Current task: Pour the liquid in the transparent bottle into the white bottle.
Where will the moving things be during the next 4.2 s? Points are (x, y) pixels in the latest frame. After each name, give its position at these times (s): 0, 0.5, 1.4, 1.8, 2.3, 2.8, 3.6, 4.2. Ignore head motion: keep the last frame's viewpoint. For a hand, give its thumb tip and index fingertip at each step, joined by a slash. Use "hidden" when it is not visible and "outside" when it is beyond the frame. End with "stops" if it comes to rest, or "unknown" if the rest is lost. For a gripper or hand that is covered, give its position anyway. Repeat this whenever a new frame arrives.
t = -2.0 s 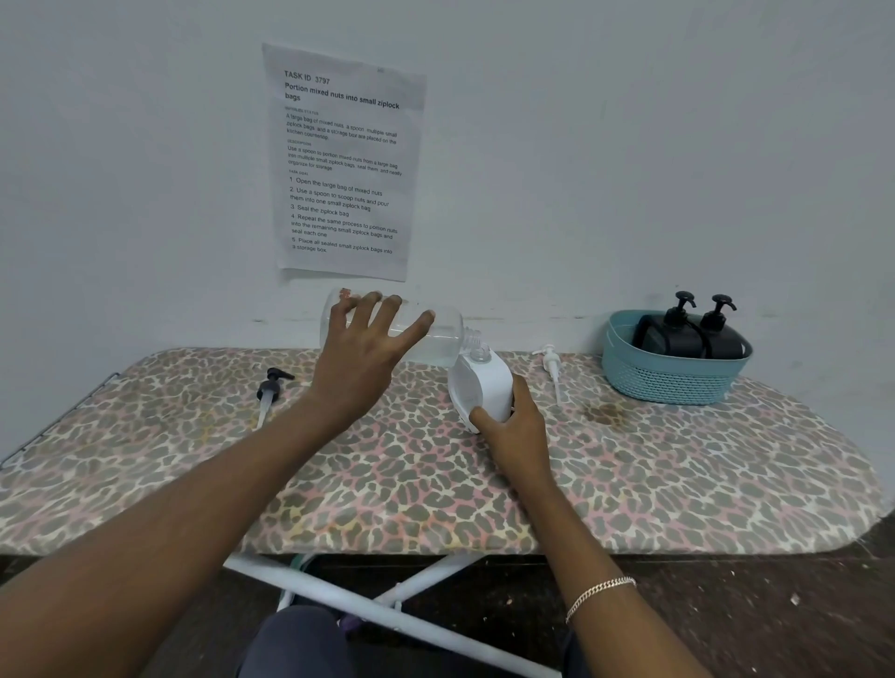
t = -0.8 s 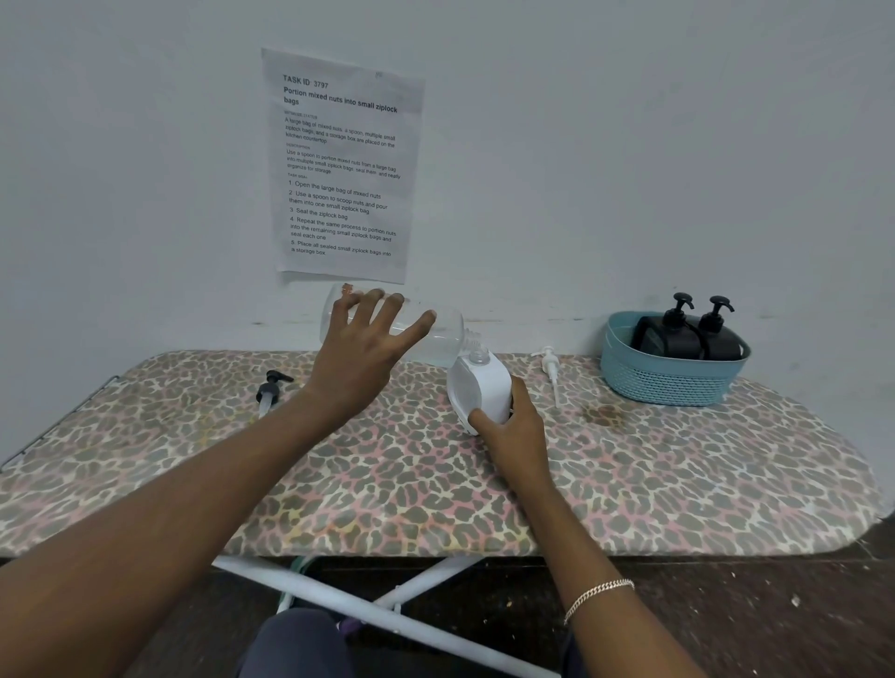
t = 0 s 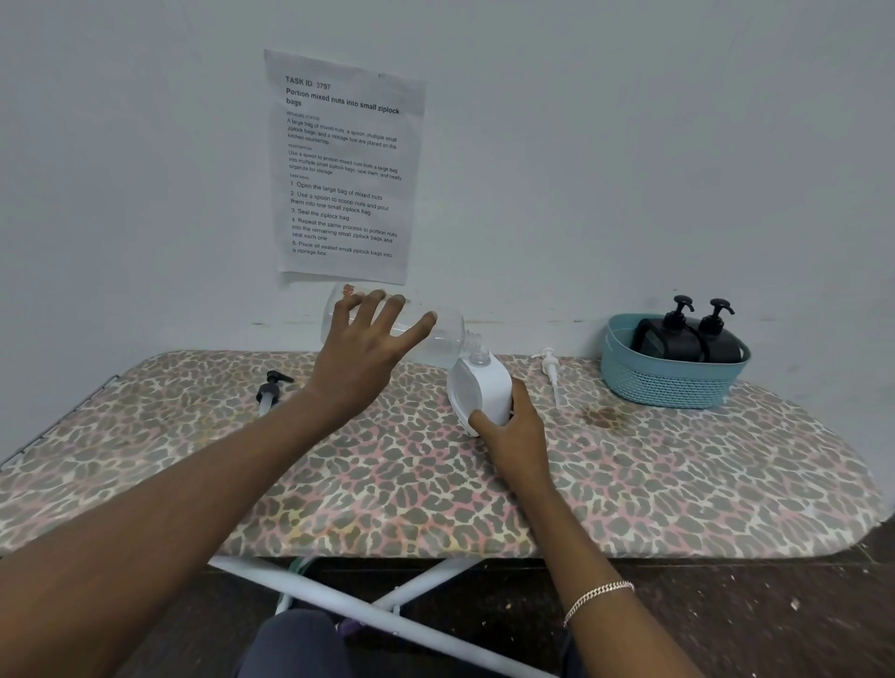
transparent plastic bottle: (401, 330) (401, 331) (401, 329) (402, 325) (405, 319) (409, 313) (419, 302) (435, 293)
left hand: (354, 346)/(413, 313) (353, 347)/(413, 314) (353, 342)/(416, 310) (353, 335)/(416, 309) (357, 325)/(421, 305) (372, 312)/(427, 299) (387, 296)/(443, 292) (419, 279)/(462, 288)

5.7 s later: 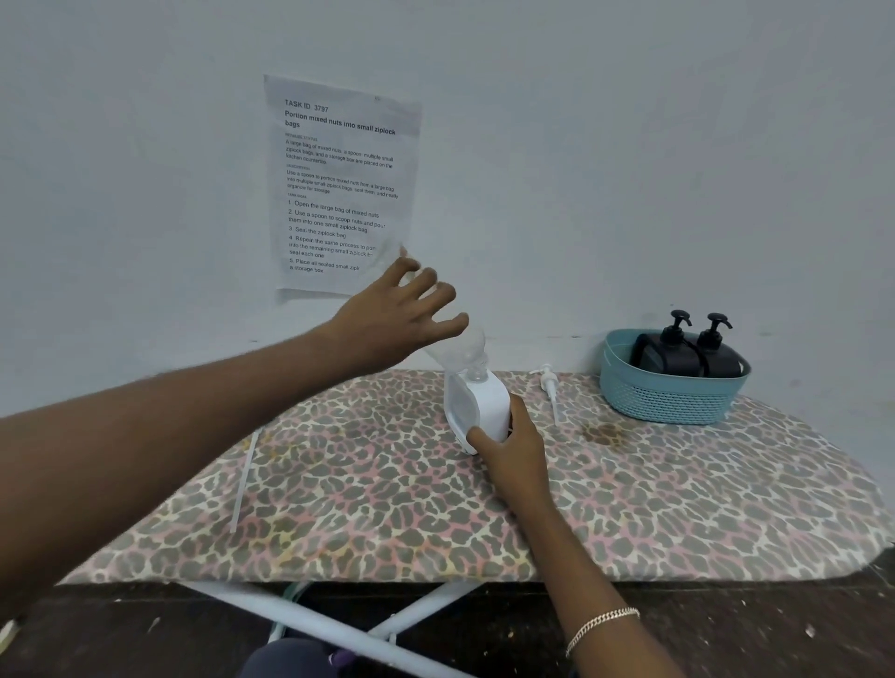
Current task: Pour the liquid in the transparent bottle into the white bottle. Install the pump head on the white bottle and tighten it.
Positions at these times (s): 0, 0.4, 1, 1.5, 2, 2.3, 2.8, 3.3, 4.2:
transparent plastic bottle: (427, 310) (390, 354) (353, 378) stops
white dispenser bottle: (477, 410) (476, 408) (476, 407) (476, 407) (469, 412) (466, 412) (469, 413) (471, 416) (478, 429)
white pump head: (550, 382) (550, 382) (550, 382) (550, 382) (550, 382) (550, 382) (544, 372) (530, 270) (484, 358)
left hand: (403, 305)/(451, 305) (383, 384)/(383, 329) (381, 407)/(336, 391) (384, 412)/(324, 399) (495, 453)/(453, 394) (488, 441)/(454, 395) (478, 443)/(452, 405) (471, 441)/(447, 401) (478, 448)/(453, 403)
right hand: (470, 425)/(490, 388) (467, 426)/(489, 386) (469, 429)/(492, 387) (467, 420)/(488, 391) (503, 413)/(479, 428) (519, 397)/(506, 422) (537, 385)/(549, 380) (526, 278)/(519, 268) (485, 372)/(479, 353)

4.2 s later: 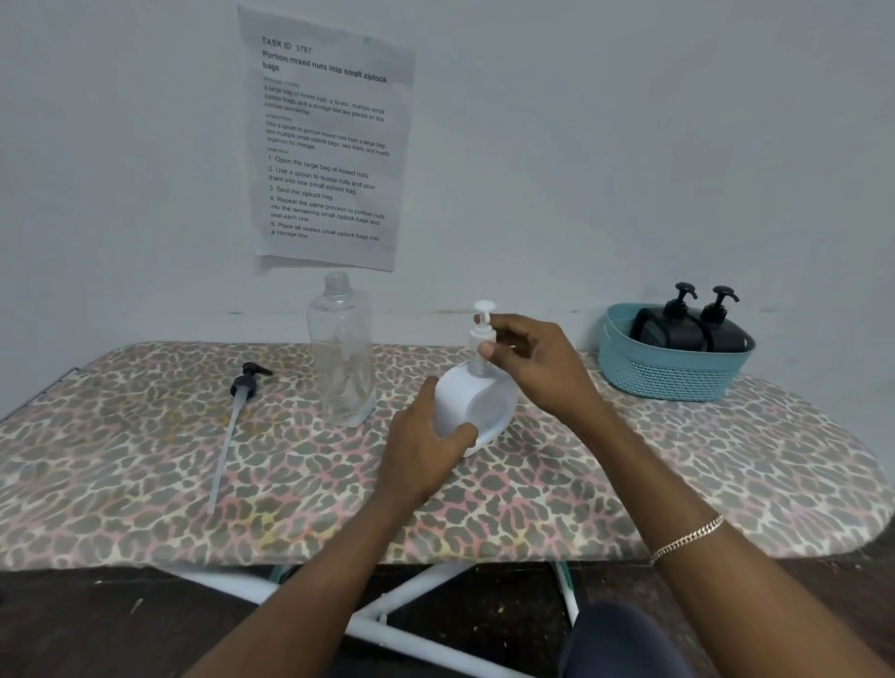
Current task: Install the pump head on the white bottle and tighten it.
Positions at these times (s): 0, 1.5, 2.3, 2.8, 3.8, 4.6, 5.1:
white pump head: (482, 328) (489, 352) stops
left hand: (476, 424)/(448, 377) (478, 434)/(467, 381) (478, 432)/(464, 382) (476, 432)/(464, 382) (479, 431)/(463, 381) (481, 431)/(467, 391) (482, 432)/(468, 390)
right hand: (484, 343)/(477, 323) (475, 368)/(480, 347) (479, 369)/(479, 345) (481, 370)/(479, 335) (479, 368)/(482, 356) (484, 370)/(474, 357) (486, 366)/(474, 355)

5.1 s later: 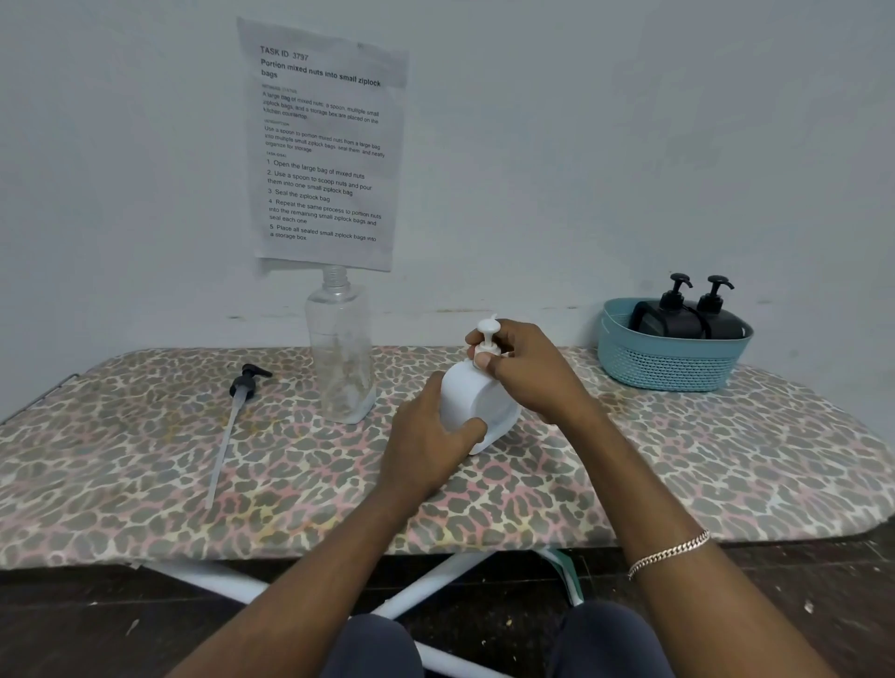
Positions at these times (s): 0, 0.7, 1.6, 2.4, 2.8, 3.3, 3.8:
white dispenser bottle: (481, 403) (477, 405) (570, 312) (661, 279) (652, 296) (645, 316) (645, 318)
white pump head: (487, 340) (488, 340) (582, 254) (681, 236) (663, 270) (650, 287) (650, 290)
left hand: (482, 419)/(468, 380) (479, 422)/(467, 384) (539, 317)/(541, 298) (620, 296)/(626, 269) (626, 299)/(629, 287) (627, 318)/(637, 326) (636, 322)/(638, 327)
right hand: (484, 354)/(472, 344) (480, 360)/(489, 369) (600, 304)/(597, 281) (660, 264)/(692, 252) (641, 293)/(669, 292) (659, 322)/(657, 326) (663, 327)/(654, 331)

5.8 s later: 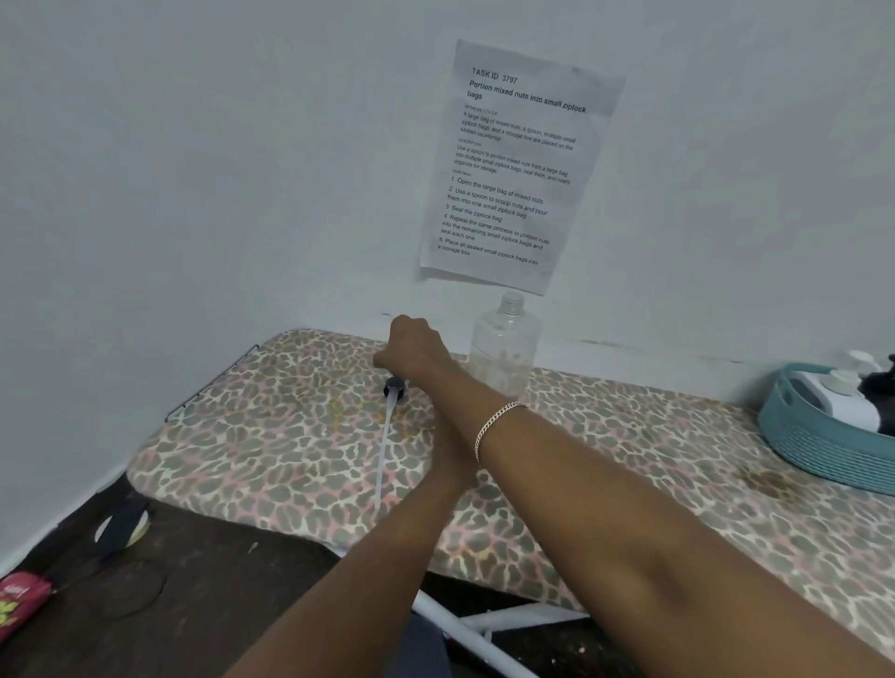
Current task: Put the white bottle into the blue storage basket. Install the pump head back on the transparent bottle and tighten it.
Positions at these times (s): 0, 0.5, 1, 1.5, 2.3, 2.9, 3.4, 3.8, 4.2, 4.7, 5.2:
black pump head with long tube: (394, 387) (389, 387) (468, 176) (607, 55) (540, 217) (524, 289) (527, 304) stops
right hand: (387, 360)/(397, 352) (389, 382)/(392, 379) (463, 180)/(469, 196) (605, 58)/(595, 67) (540, 223)/(537, 219) (526, 295)/(517, 286) (539, 311)/(523, 292) (545, 315)/(521, 296) (516, 326)/(534, 303) (507, 325)/(540, 303) (509, 322)/(535, 302)

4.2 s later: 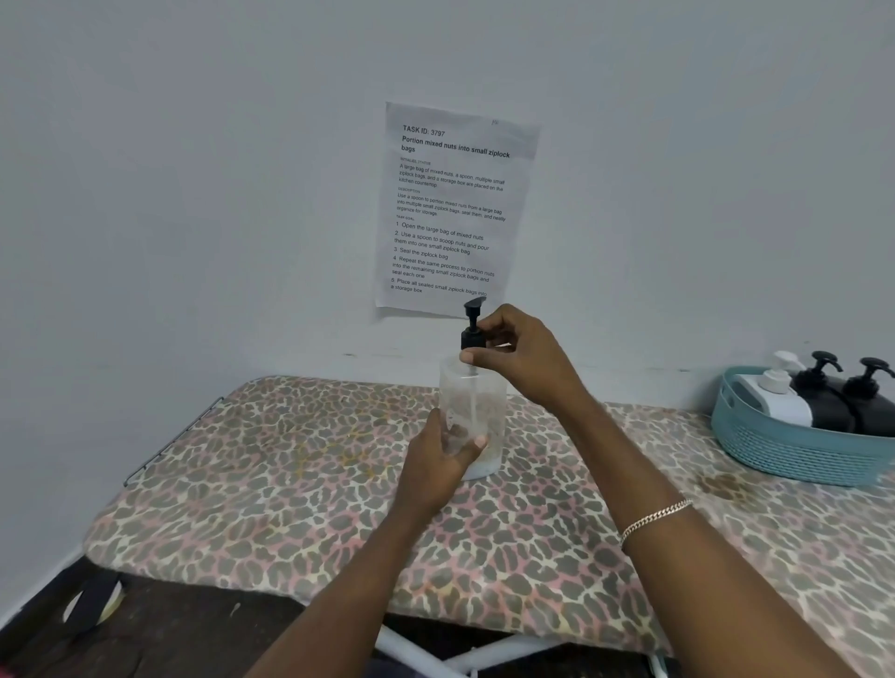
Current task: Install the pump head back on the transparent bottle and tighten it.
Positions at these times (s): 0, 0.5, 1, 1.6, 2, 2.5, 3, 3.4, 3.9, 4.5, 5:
transparent plastic bottle: (473, 411) (473, 411) (472, 411) (473, 412) (472, 413) (473, 412) (473, 412) (474, 411) (474, 413) (482, 415) (533, 423)
black pump head with long tube: (473, 338) (475, 339) (474, 337) (476, 339) (474, 340) (475, 339) (472, 339) (476, 338) (478, 339) (494, 342) (550, 338)
left hand: (485, 431)/(463, 405) (485, 433)/(463, 409) (487, 432)/(462, 401) (488, 433)/(463, 412) (487, 433)/(464, 410) (489, 433)/(464, 411) (488, 434)/(463, 413) (490, 433)/(465, 409) (491, 435)/(459, 437) (496, 444)/(467, 442) (544, 453)/(511, 448)
right hand: (462, 358)/(478, 335) (453, 358)/(483, 334) (454, 355)/(478, 333) (451, 359)/(481, 335) (455, 360)/(481, 338) (459, 356)/(481, 337) (464, 353)/(470, 337) (470, 353)/(463, 337) (466, 351)/(466, 333) (488, 357)/(493, 312) (553, 364)/(534, 308)

